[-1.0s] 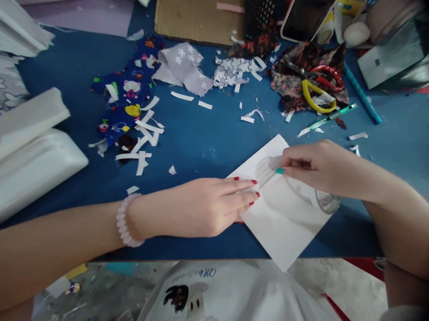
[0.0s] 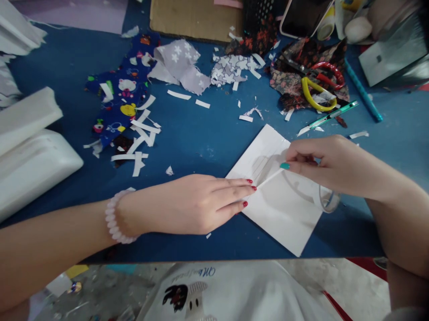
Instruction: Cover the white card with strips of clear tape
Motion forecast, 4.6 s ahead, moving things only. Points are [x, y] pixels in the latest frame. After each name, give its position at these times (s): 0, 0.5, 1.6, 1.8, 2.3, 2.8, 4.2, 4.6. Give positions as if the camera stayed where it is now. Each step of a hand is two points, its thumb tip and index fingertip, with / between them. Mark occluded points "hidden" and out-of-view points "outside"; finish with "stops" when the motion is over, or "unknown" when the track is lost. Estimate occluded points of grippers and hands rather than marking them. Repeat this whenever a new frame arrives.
left hand: [237, 207]/[245, 204] [233, 211]/[244, 206] [233, 212]/[245, 207] [232, 212]/[244, 208] [232, 211]/[244, 206] [247, 213]/[260, 193] [247, 206]/[266, 190] [249, 207]/[268, 187]
right hand: [288, 163]/[291, 171] [282, 161]/[283, 167] [277, 160]/[282, 167] [278, 160]/[281, 168] [280, 159]/[281, 166] [279, 160]/[283, 165] [279, 159]/[283, 164] [280, 158]/[284, 157]

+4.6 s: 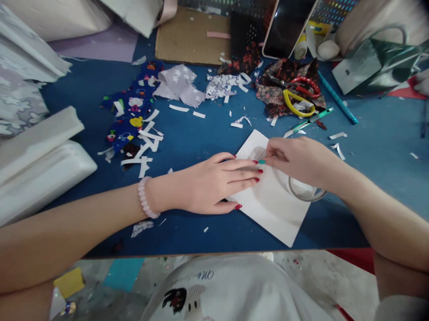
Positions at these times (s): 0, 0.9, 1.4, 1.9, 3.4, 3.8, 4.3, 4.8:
thin roll of tape: [308, 182] [306, 189] [308, 179] [304, 177] [303, 171] [303, 169] [306, 171] [304, 174]
left hand: [241, 201]/[258, 184] [241, 196]/[249, 188] [240, 196]/[252, 189] [242, 195]/[251, 185] [233, 189]/[257, 180] [234, 190]/[256, 180] [240, 195]/[257, 170] [238, 194]/[258, 172]
right hand: [268, 158]/[272, 157] [284, 169]/[276, 164] [277, 153]/[268, 165] [266, 157]/[265, 158] [271, 157]/[271, 153] [271, 153]/[271, 152] [279, 154]/[276, 155] [280, 158]/[275, 159]

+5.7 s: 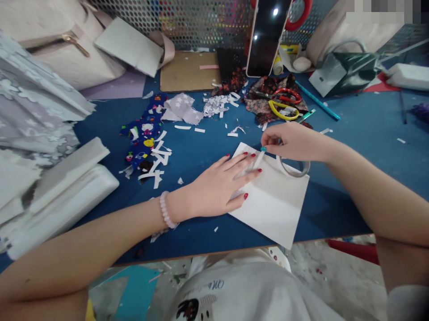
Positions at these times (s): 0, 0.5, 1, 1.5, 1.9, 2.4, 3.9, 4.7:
white square card: [264, 192] [264, 192] [264, 192] [264, 192] [264, 192] [267, 194] [247, 161] [211, 158]
thin roll of tape: [293, 163] [293, 163] [293, 163] [292, 163] [290, 163] [296, 161] [316, 172] [280, 190]
left hand: [244, 195]/[259, 172] [245, 195]/[259, 172] [244, 195]/[259, 172] [253, 185]/[264, 162] [246, 194]/[257, 186] [241, 181]/[255, 178] [217, 150]/[227, 137] [189, 168]/[193, 170]
right hand: [269, 149]/[266, 150] [267, 150]/[265, 151] [267, 150]/[265, 150] [266, 150]/[263, 152] [267, 151]/[263, 152] [269, 150]/[269, 147] [306, 163]/[277, 155] [287, 141]/[279, 142]

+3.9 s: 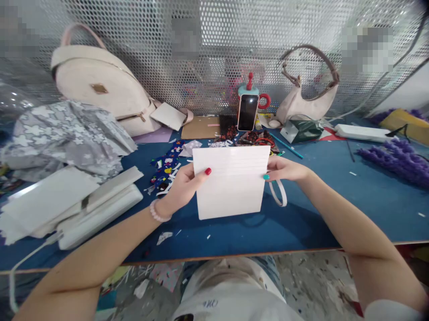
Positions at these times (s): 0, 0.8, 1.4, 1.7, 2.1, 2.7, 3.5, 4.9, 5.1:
white square card: [230, 180] [208, 180] [211, 177] [211, 183] stops
thin roll of tape: [278, 190] [259, 207] stops
green craft knife: hidden hidden [264, 161] [253, 171] [255, 170] [253, 169] [250, 169] [253, 164] [260, 164]
left hand: [211, 170]/[218, 165] [194, 184]/[196, 187] [195, 165]/[197, 150] [198, 171]/[197, 157] [214, 194]/[224, 188] unknown
right hand: [263, 180]/[251, 178] [261, 170]/[257, 171] [267, 162]/[264, 165] [256, 170]/[251, 173] [241, 189]/[236, 190] [240, 189]/[237, 191] [239, 190]/[236, 190] [250, 175]/[243, 180] [262, 164]/[256, 166]

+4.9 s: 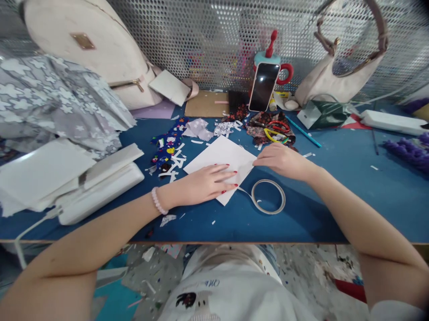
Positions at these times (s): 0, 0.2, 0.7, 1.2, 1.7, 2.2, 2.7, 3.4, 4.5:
white square card: [222, 168] [222, 168] [222, 168] [222, 168] [222, 169] [219, 164] [220, 127] [217, 122] [238, 105]
thin roll of tape: [268, 196] [268, 196] [268, 196] [275, 200] [277, 198] [276, 196] [276, 184] [279, 178] [281, 172]
green craft knife: [273, 150] [277, 151] [298, 151] stops
left hand: [224, 193]/[235, 188] [224, 199]/[235, 187] [223, 205]/[235, 191] [225, 208]/[234, 190] [226, 205]/[234, 190] [224, 195]/[233, 189] [184, 130]/[189, 120] [240, 88]/[219, 97] [264, 59]/[248, 74]
right hand: [262, 162]/[253, 167] [276, 151]/[267, 152] [251, 183]/[257, 179] [249, 193]/[251, 197] [257, 185]/[261, 190] [257, 184]/[258, 186] [264, 169]/[269, 168] [269, 160]/[275, 159] [276, 152]/[281, 152]

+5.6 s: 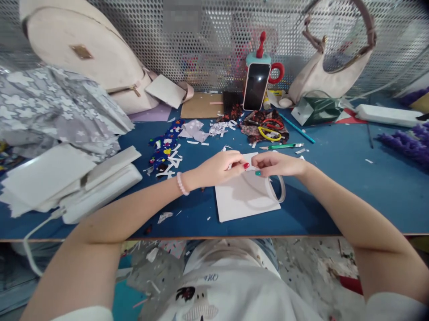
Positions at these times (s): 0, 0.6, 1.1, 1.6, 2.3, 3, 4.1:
thin roll of tape: [276, 187] [276, 188] [276, 188] [275, 189] [280, 185] hidden [288, 190]
left hand: [246, 165]/[241, 172] [241, 176]/[242, 178] [248, 197]/[246, 196] [243, 175]/[240, 173] [241, 182]/[235, 189] [228, 188]/[223, 198] [206, 184]/[204, 195]
right hand: [258, 178]/[265, 171] [257, 180]/[263, 173] [256, 179]/[261, 175] [257, 181]/[261, 175] [258, 180]/[259, 181] unknown

